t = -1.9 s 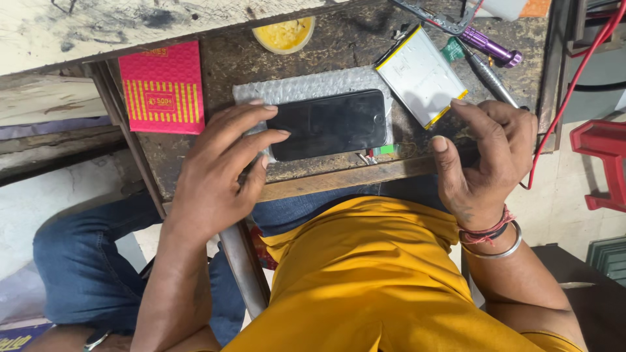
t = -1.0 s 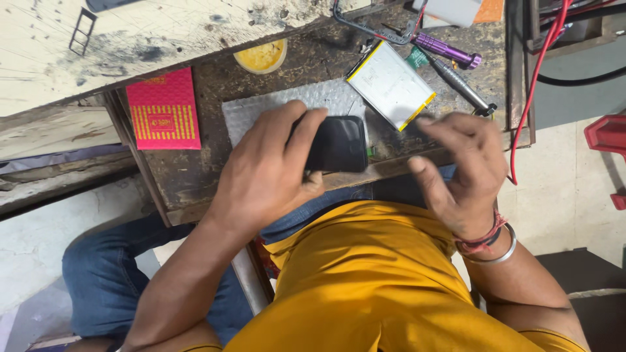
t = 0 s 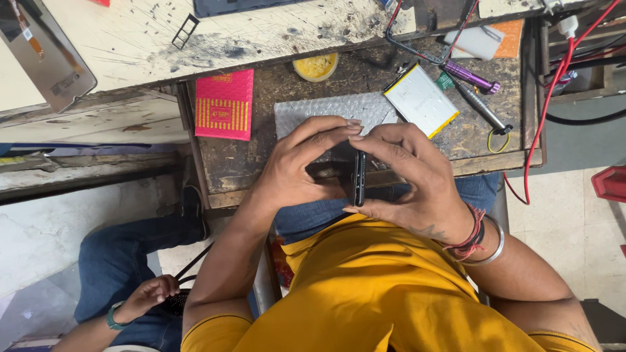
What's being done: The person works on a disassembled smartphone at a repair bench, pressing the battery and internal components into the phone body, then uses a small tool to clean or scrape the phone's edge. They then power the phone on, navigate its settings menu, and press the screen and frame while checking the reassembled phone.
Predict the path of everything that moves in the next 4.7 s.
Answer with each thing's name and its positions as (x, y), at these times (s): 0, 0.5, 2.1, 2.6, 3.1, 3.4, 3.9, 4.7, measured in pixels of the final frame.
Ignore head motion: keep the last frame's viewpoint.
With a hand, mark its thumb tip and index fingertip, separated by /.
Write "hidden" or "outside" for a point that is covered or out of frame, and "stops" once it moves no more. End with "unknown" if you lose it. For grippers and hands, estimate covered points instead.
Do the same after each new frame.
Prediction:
black smartphone: (357, 174) (353, 155) (312, 97) (314, 92) (293, 105) (292, 109) (290, 120) (308, 152)
worn wooden drawer: (366, 109) (366, 109) (366, 109) (366, 109) (366, 109) (366, 109) (355, 103) (353, 115)
left hand: (353, 190)/(353, 132) (370, 176)/(357, 114) (318, 126)/(324, 71) (321, 119)/(326, 67) (290, 118)/(307, 77) (289, 121)/(306, 80) (287, 130)/(303, 92) (309, 171)/(322, 124)
right hand: (350, 211)/(356, 139) (437, 162)/(455, 112) unknown

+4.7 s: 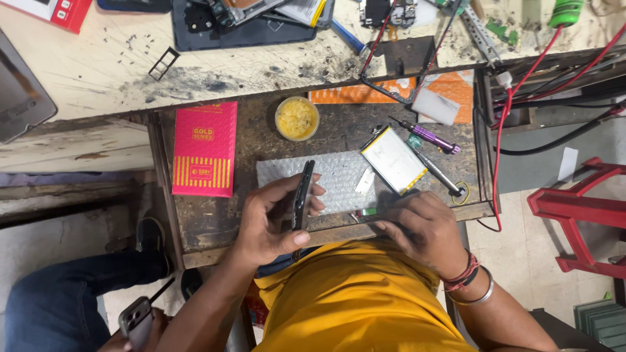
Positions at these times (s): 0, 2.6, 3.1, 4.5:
black smartphone: (301, 207) (318, 140) (306, 174) (339, 207)
orange toothbrush with blue bristles: hidden hidden (499, 94) (381, 178)
left hand: (307, 233)/(316, 177) (310, 163)/(334, 123) (291, 199)/(318, 149) (349, 239)/(346, 174)
right hand: (381, 223)/(386, 215) outside (464, 131)/(444, 105) (388, 194)/(382, 179)

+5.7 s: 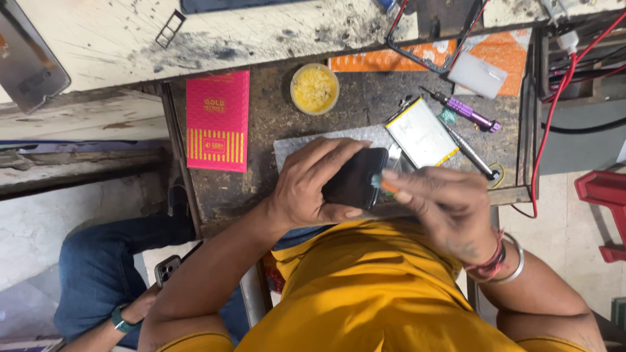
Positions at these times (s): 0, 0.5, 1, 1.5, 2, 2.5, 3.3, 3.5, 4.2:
orange toothbrush with blue bristles: (390, 187) (402, 165) (410, 157) (400, 176) (406, 178) (394, 172) (402, 175) (393, 170) (397, 155)
right hand: (403, 184)/(393, 168) (407, 180)/(396, 161) (421, 166)/(414, 145) (414, 184)/(401, 163) (419, 180)/(404, 162) (402, 182)/(393, 161) (409, 183)/(404, 162) (398, 177)/(394, 157) (403, 165)/(403, 146)

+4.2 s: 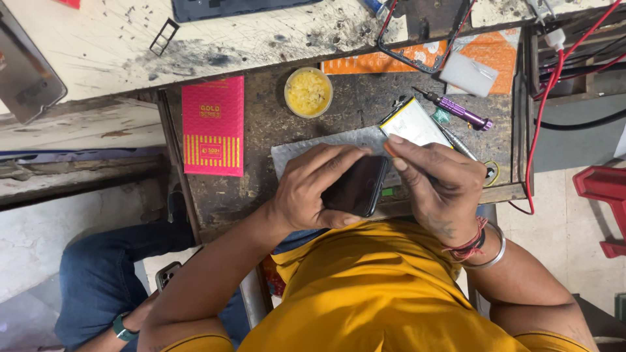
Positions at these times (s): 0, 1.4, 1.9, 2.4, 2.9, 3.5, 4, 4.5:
orange toothbrush with blue bristles: (392, 151) (393, 171) (405, 173) (395, 152) (382, 171) (389, 170) (386, 176) (392, 172)
right hand: (399, 161)/(399, 141) (403, 177)/(395, 156) (417, 174)/(406, 157) (401, 166)/(398, 146) (392, 174)/(388, 155) (396, 176)/(388, 155) (401, 182)/(388, 163) (405, 174)/(392, 156)

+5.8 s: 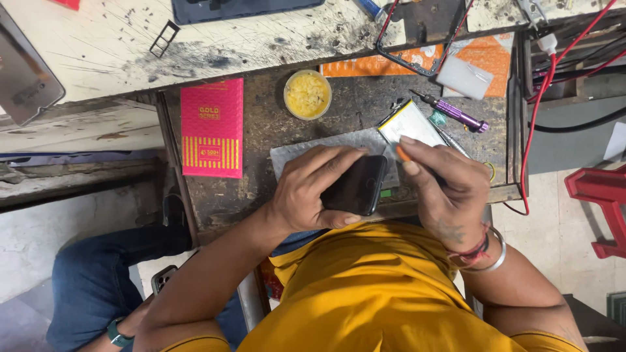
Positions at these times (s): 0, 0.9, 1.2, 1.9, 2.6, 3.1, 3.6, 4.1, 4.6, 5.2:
orange toothbrush with blue bristles: (404, 154) (390, 172) (387, 175) (389, 167) (388, 179) (385, 168) (406, 170) (392, 166) (399, 174) (388, 199)
right hand: (404, 164)/(404, 144) (405, 182)/(388, 161) (405, 177)/(387, 156) (398, 173)/(390, 155) (392, 186)/(384, 167) (393, 175)/(388, 156) (410, 181)/(408, 158) (400, 177)/(392, 156) (412, 182)/(402, 162) (402, 206)/(390, 185)

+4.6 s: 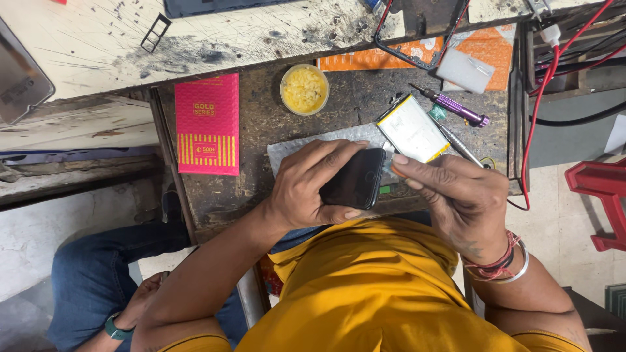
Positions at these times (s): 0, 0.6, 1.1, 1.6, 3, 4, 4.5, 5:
black smartphone: (352, 180) (349, 181) (351, 181) (348, 177) (346, 178) (346, 178) (343, 190) (327, 190)
orange toothbrush with blue bristles: (398, 171) (387, 197) (383, 203) (372, 219) (371, 199) (371, 200) hidden hidden
left hand: (358, 222)/(360, 142) (359, 221)/(357, 143) (361, 220)/(358, 143) (356, 220)/(355, 141) (355, 219)/(352, 141) (356, 218)/(352, 143) (354, 234)/(349, 147) (348, 226)/(329, 137)
right hand: (412, 179)/(401, 159) (401, 204)/(389, 183) (397, 208)/(384, 188) (390, 214)/(377, 201) (396, 194)/(378, 183) (386, 198)/(377, 183) unknown

